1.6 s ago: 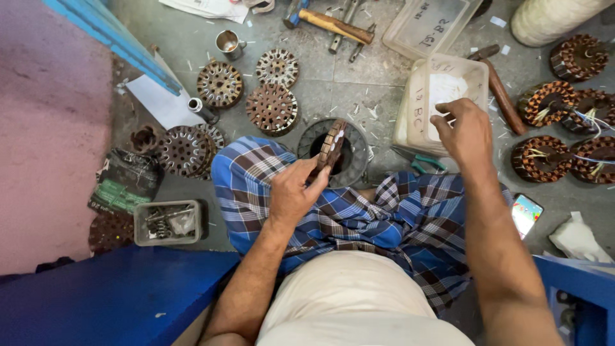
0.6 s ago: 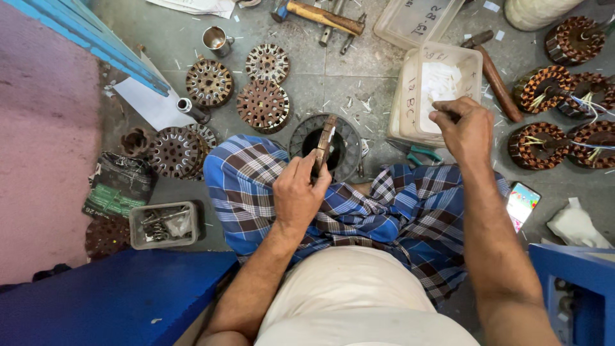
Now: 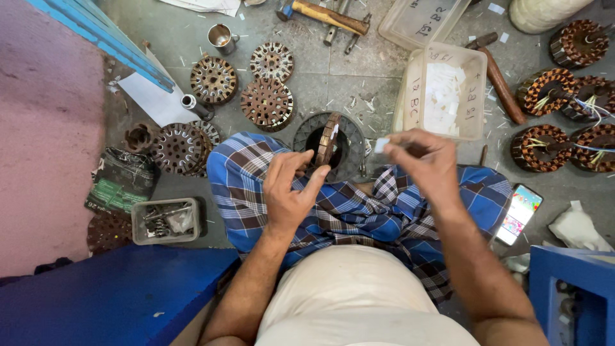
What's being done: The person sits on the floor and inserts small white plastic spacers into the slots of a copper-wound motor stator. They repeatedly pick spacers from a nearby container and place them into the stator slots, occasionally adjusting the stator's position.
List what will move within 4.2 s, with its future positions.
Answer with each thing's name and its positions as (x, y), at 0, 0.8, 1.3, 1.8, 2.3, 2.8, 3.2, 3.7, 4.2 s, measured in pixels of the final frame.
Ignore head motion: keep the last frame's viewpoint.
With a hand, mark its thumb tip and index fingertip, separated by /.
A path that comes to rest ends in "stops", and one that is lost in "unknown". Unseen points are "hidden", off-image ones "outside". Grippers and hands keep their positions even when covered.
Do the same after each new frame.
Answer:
small white plastic spacer: (381, 145) (336, 189) (330, 148) (331, 147) (332, 148) (331, 147) hidden hidden hidden
left hand: (326, 166)/(310, 153) (334, 187)/(328, 185) (321, 165)/(318, 148) (321, 166)/(319, 149) (321, 165)/(320, 145) (321, 167)/(319, 147) (321, 167)/(320, 147) (319, 165)/(315, 143) (324, 159)/(317, 148)
right hand: (389, 148)/(390, 139) (341, 199)/(340, 180) (335, 153)/(335, 145) (335, 152)/(335, 143) (339, 152)/(338, 143) (335, 151)/(335, 146) (335, 156)/(335, 148) (342, 157)/(339, 143) (429, 121)/(436, 105)

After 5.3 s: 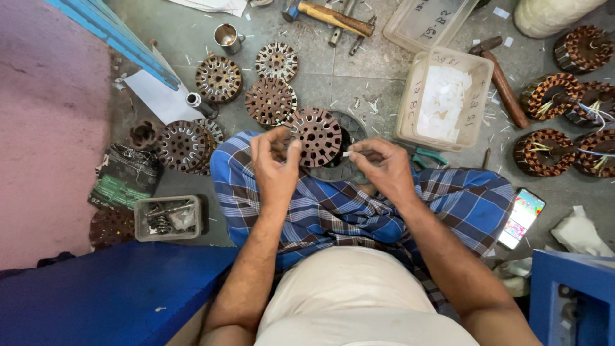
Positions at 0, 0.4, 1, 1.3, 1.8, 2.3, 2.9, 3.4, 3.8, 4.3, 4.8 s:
brown slotted stator core: (313, 137) (317, 137) (333, 142) (331, 141) (331, 140) (333, 138) (334, 141) (329, 133) (333, 140) stops
small white plastic spacer: (347, 154) (346, 155) (344, 157) (344, 157) (348, 162) (346, 189) (341, 148) stops
left hand: (296, 146)/(284, 132) (296, 144)/(284, 122) (332, 168)/(322, 158) (331, 163)/(321, 157) (333, 165)/(316, 153) (340, 188)/(339, 188) (331, 165)/(318, 146) (327, 157)/(324, 140) (329, 161)/(324, 144) (332, 164)/(328, 144) (331, 165)/(327, 145)
right hand: (352, 156)/(352, 148) (342, 159)/(342, 153) (351, 158)/(352, 150) (349, 158)/(350, 150) (356, 163)/(355, 157) (349, 188)/(351, 184) (346, 154)/(348, 144) (340, 147)/(340, 135) (341, 145)/(344, 137) (347, 151)/(345, 145) (345, 152)/(344, 146)

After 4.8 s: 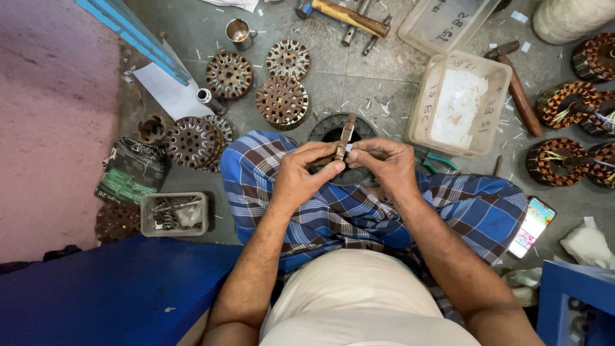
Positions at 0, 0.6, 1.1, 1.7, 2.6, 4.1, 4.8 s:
small white plastic spacer: hidden hidden hidden hidden hidden (377, 173) (360, 203)
left hand: (343, 167)/(339, 146) (342, 168)/(339, 147) (342, 167)/(336, 146) (343, 168)/(338, 147) (343, 165)/(333, 140) (370, 183)/(372, 177) (359, 200)/(359, 197)
right hand: (356, 153)/(355, 147) (355, 150)/(354, 144) (356, 151)/(354, 146) (353, 157)/(355, 148) (387, 141)/(385, 131) (391, 184)/(391, 177) (365, 199)/(363, 192)

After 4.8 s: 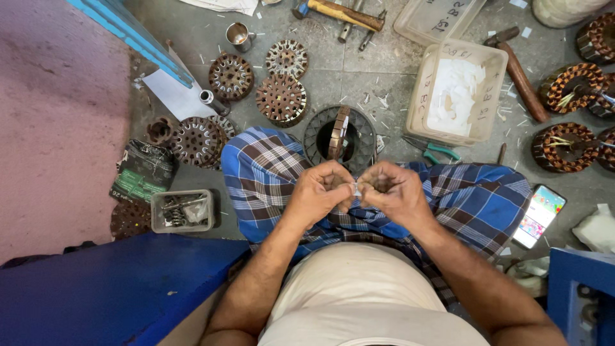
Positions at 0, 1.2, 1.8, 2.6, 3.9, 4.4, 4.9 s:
small white plastic spacer: (356, 190) (341, 136) (342, 135) (344, 134) hidden hidden hidden
left hand: (354, 186)/(354, 184) (338, 150)/(331, 134) (339, 152)/(331, 137) (336, 150)/(333, 137) (339, 153)/(329, 141) (341, 161)/(328, 140) (330, 155)/(321, 144)
right hand: (361, 187)/(360, 180) (346, 145)/(346, 134) (347, 139)/(349, 132) (347, 140)/(347, 134) (438, 129)/(447, 113) (449, 103)/(455, 97) (376, 152)/(376, 136)

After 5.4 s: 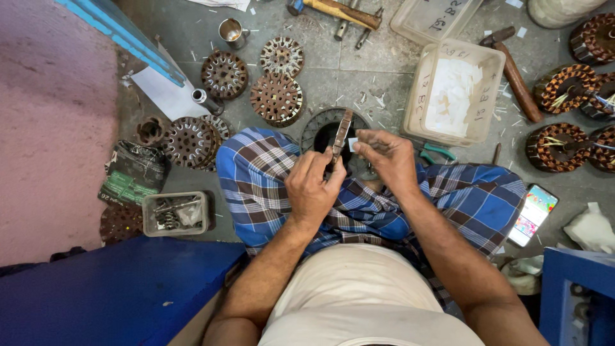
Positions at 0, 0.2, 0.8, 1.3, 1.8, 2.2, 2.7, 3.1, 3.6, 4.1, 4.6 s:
small white plastic spacer: (353, 144) (351, 143) (354, 144) (353, 174) (348, 183) (346, 159) (342, 142) (340, 141) hidden hidden hidden
left hand: (339, 158)/(331, 154) (336, 157)/(327, 159) (344, 161)/(326, 148) (349, 175)/(345, 170) (343, 185)/(341, 182) (336, 168)/(333, 162) (336, 161)/(330, 142) stops
right hand: (357, 147)/(359, 133) (356, 146)/(357, 133) (358, 145)/(359, 137) (360, 175)/(362, 171) (354, 191)/(350, 177) (356, 165)/(354, 155) (347, 146)/(347, 139) (346, 147)/(347, 138) (343, 145)/(345, 136) stops

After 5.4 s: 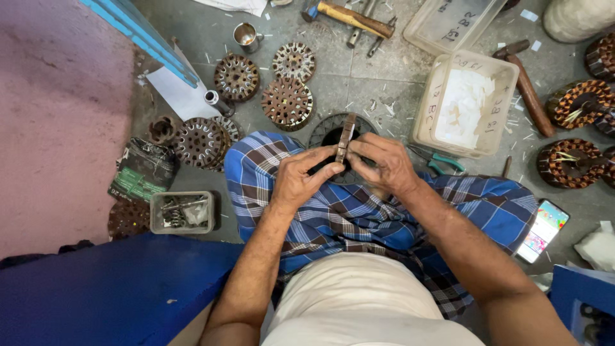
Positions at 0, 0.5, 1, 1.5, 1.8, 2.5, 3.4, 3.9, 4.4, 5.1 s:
small white plastic spacer: hidden hidden hidden hidden (414, 141) (353, 192) (345, 143) (346, 144) (348, 142) (345, 147)
left hand: (340, 169)/(336, 149) (341, 161)/(332, 145) (343, 163)/(332, 144) (336, 163)/(327, 143) (346, 170)/(340, 157) (348, 188)/(348, 189) (340, 160)/(335, 144) stops
right hand: (350, 157)/(349, 145) (445, 114)/(453, 103) (447, 118)/(454, 109) (457, 115)/(467, 103) (420, 152)/(429, 118) (357, 195)/(357, 182) (351, 151)/(351, 140) (349, 147)/(352, 138) (355, 151)/(355, 145) (349, 148)/(351, 140)

